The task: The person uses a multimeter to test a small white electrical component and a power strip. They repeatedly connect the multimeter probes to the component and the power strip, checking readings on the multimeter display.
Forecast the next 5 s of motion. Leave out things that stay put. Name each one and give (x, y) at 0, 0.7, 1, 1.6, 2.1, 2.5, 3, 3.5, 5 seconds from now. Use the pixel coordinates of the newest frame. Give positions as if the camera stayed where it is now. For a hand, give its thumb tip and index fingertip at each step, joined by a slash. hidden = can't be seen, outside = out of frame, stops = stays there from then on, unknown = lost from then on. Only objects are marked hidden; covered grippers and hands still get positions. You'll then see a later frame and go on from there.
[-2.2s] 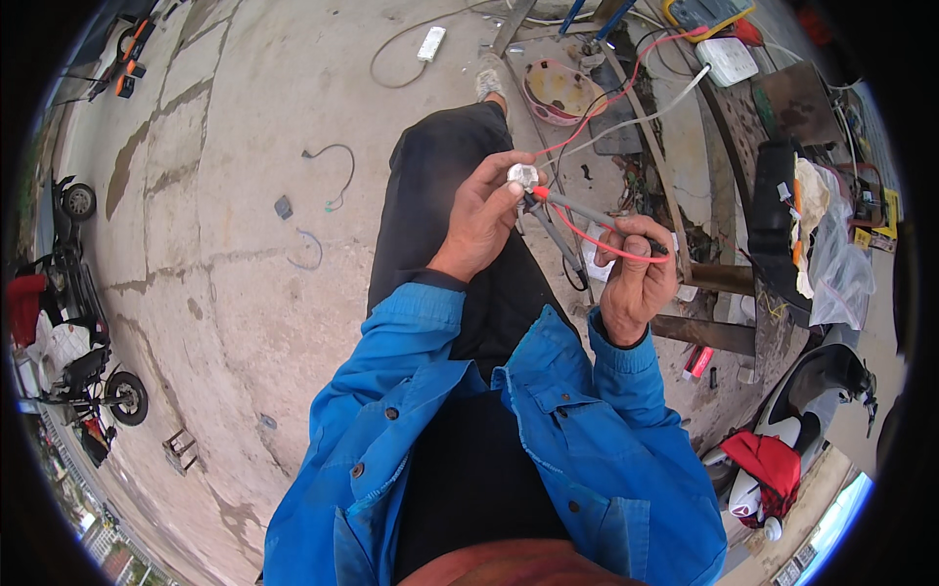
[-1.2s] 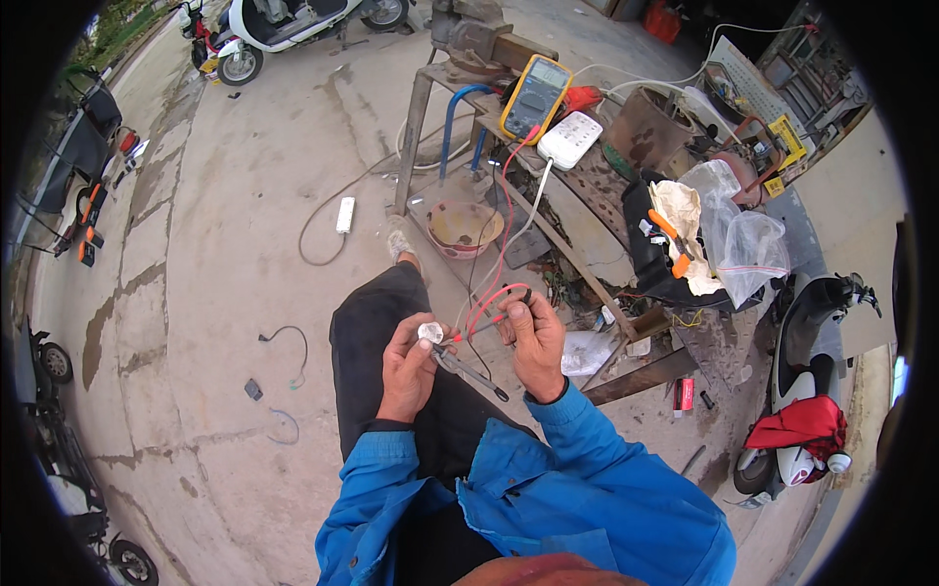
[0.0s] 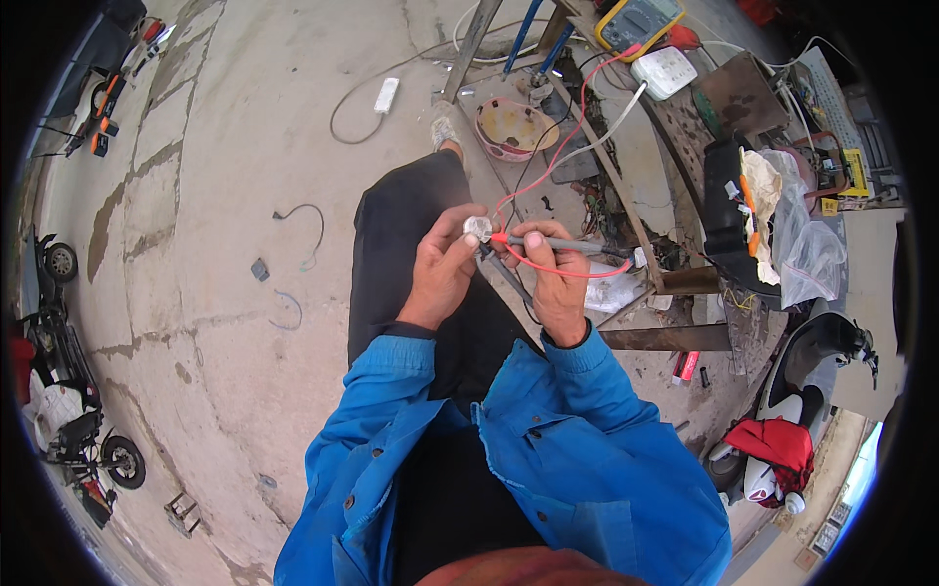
small white electrical plug: (477, 229) (473, 232) (472, 231) (471, 229) (477, 226) (479, 226) (481, 227) (494, 225) (494, 221)
red-lead multimeter probe: (549, 243) (552, 244) (568, 226) (721, 90) (716, 76) (705, 63) (701, 59) (693, 71) hidden
left hand: (473, 236)/(482, 209) (467, 239)/(474, 212) (468, 240)/(475, 212) (468, 238)/(475, 209) (472, 235)/(479, 208) (476, 236)/(483, 209) (477, 235)/(485, 211) (495, 232)/(505, 211) (498, 227)/(510, 204)
right hand: (530, 235)/(515, 232) (524, 236)/(508, 237) (541, 216)/(528, 212) (705, 81)/(707, 85) (696, 72)/(698, 79) (688, 67)/(690, 75) (687, 66)/(688, 74) (691, 68)/(692, 80) (699, 66)/(706, 70)

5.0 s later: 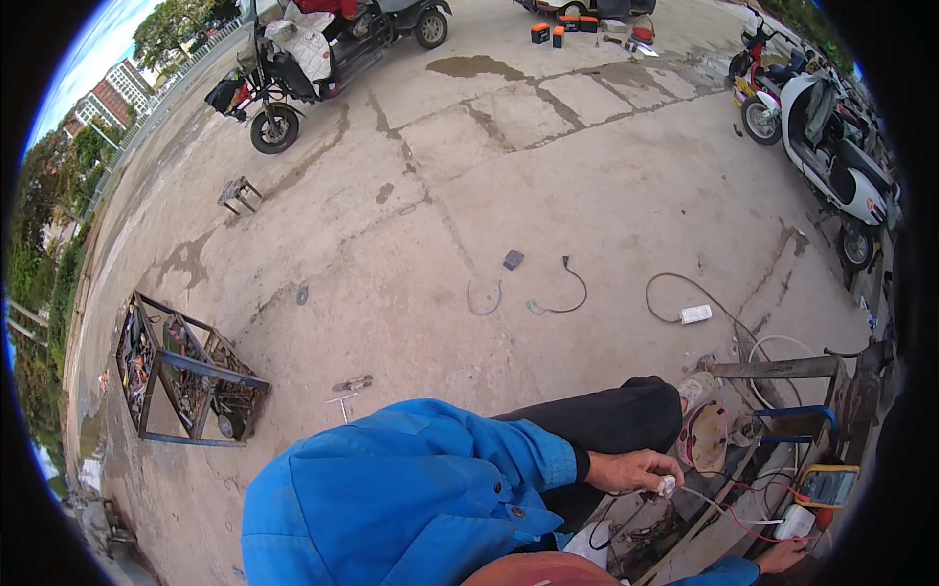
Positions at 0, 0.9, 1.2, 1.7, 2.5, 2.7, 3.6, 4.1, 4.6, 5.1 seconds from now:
red-lead multimeter probe: hidden hidden hidden hidden hidden hidden (800, 559) (806, 548) (803, 543) (805, 537)

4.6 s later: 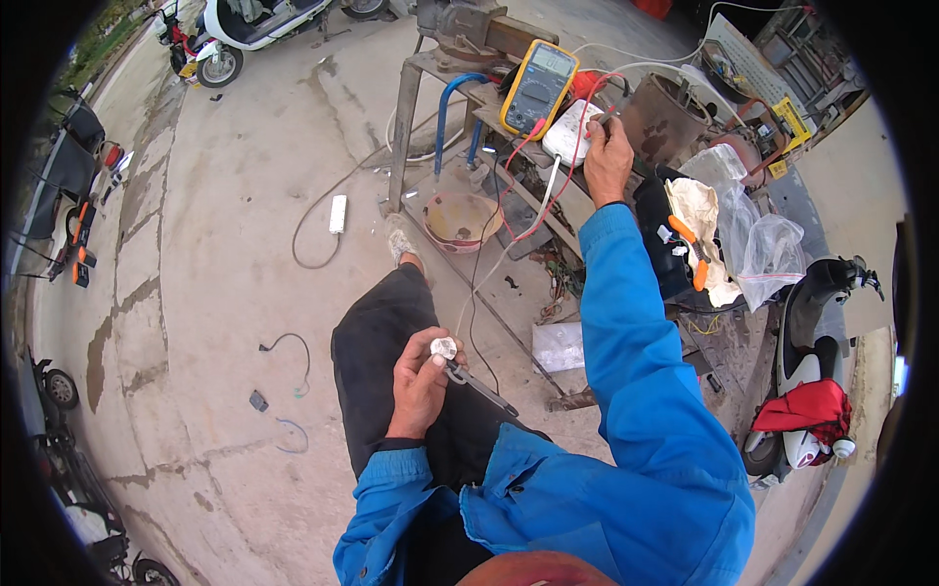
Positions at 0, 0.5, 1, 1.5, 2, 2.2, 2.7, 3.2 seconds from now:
red-lead multimeter probe: (606, 117) (599, 115) (619, 118) (615, 113) (629, 135) (521, 255) (480, 379) (485, 374)
black-lead multimeter probe: (481, 388) (483, 389) (479, 390) (480, 385) (475, 372) (475, 369) (472, 362) (478, 362)
right hand: (594, 124)/(595, 123) (586, 129)/(595, 126) (605, 123)/(609, 122) (598, 120)/(603, 123) (615, 130)/(612, 125) (533, 258)/(529, 252) (476, 374)/(478, 359) (484, 372)/(485, 360)

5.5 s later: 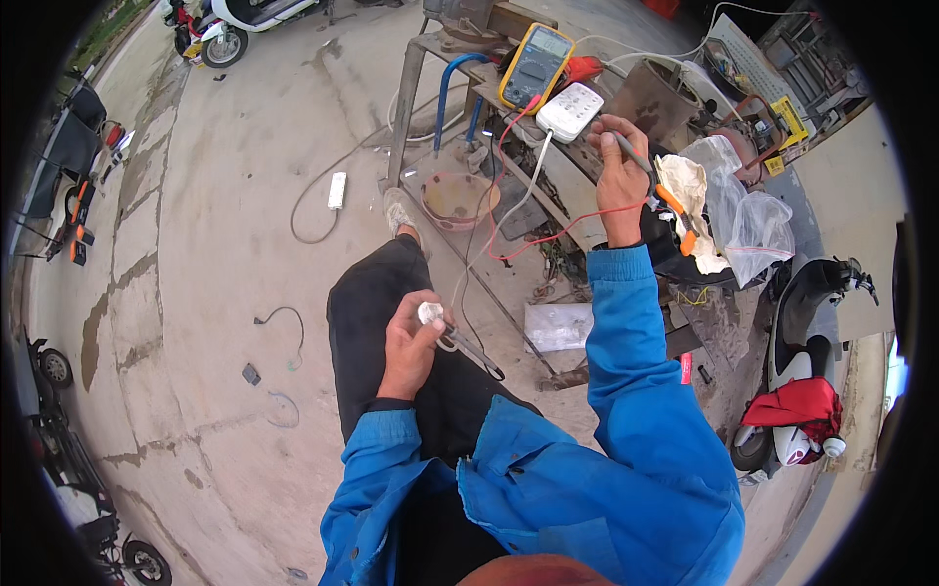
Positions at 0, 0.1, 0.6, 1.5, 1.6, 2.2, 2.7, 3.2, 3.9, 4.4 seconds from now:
red-lead multimeter probe: (629, 151) (629, 118) (616, 97) (603, 91) (603, 91) (604, 91) (607, 92) (601, 89) (614, 94) (609, 91)
right hand: (606, 136)/(601, 128) (607, 109)/(606, 102) (597, 99)/(600, 102) (590, 97)/(592, 97) (592, 97)/(593, 97) (592, 98)/(592, 99) (594, 98)/(602, 96) (588, 97)/(596, 92) (596, 97)/(604, 89) (593, 103)/(597, 94)

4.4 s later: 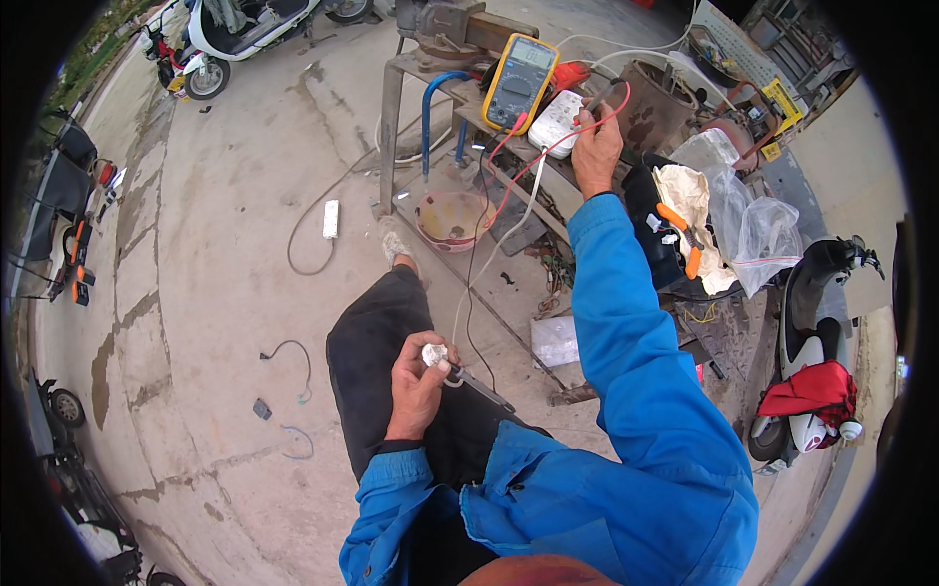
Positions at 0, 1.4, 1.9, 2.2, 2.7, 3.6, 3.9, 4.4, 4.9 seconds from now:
small white electrical plug: (434, 355) (429, 343) (429, 343) (420, 342) (420, 347) (417, 342) (416, 333) (442, 330) (428, 335)
red-lead multimeter probe: (599, 100) (603, 148) (472, 364) (521, 330) (594, 231) outside (551, 16) hidden hidden
black-lead multimeter probe: (481, 387) (472, 371) (481, 358) (543, 335) (609, 223) outside (545, 17) hidden hidden
left hand: (448, 365)/(441, 340) (443, 350)/(434, 327) (443, 349)/(434, 325) (432, 343)/(422, 323) (430, 349)/(422, 328) (429, 346)/(420, 325) (428, 336)/(419, 319) (452, 332)/(445, 311) (429, 338)/(433, 312)
right hand: (584, 114)/(587, 103) (578, 154)/(578, 151) (471, 373)/(478, 362) (521, 349)/(519, 340) (589, 258)/(577, 220) outside (551, 3)/(544, 5) outside (419, 349)/(415, 314)

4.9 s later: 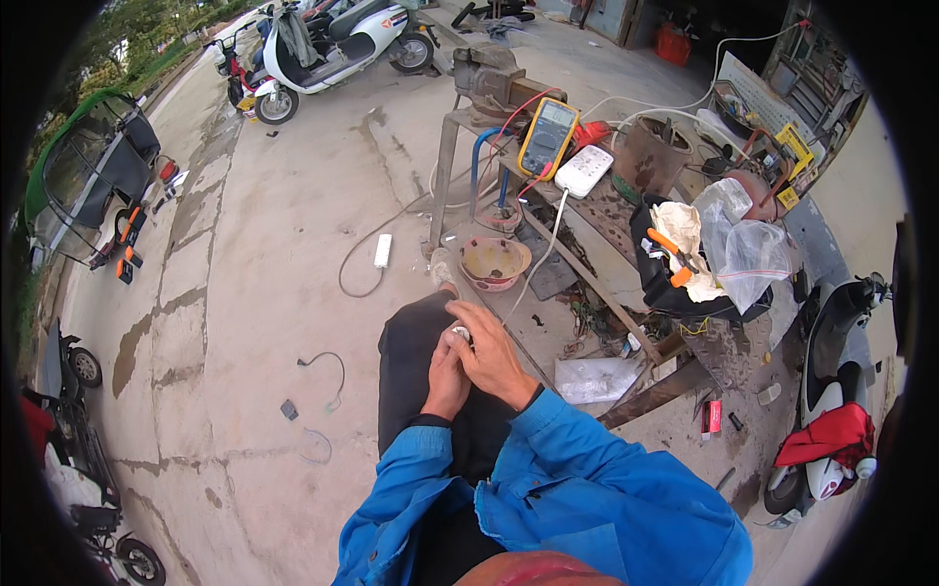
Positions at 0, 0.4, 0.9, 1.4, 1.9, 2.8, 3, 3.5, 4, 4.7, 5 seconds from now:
small white electrical plug: (459, 335) (488, 367) (478, 366) (503, 360) (504, 340) (482, 352) (486, 352) (485, 347) stops
left hand: (460, 337)/(466, 318) (488, 356)/(491, 355) (472, 352)/(482, 353) (498, 348)/(507, 349) (497, 331)/(507, 331) (481, 346)/(489, 346) (483, 343)/(490, 342) (490, 332)/(498, 339) (481, 338)/(492, 334) stops
right hand: (451, 333)/(452, 306) (484, 371)/(483, 346) (472, 367)/(469, 347) (494, 362)/(493, 345) (493, 344)/(492, 331) (477, 355)/(472, 340) (479, 352)/(473, 338) (484, 342)/(477, 329) (498, 335)/(498, 312) (557, 176)/(591, 164) (575, 194)/(602, 180)

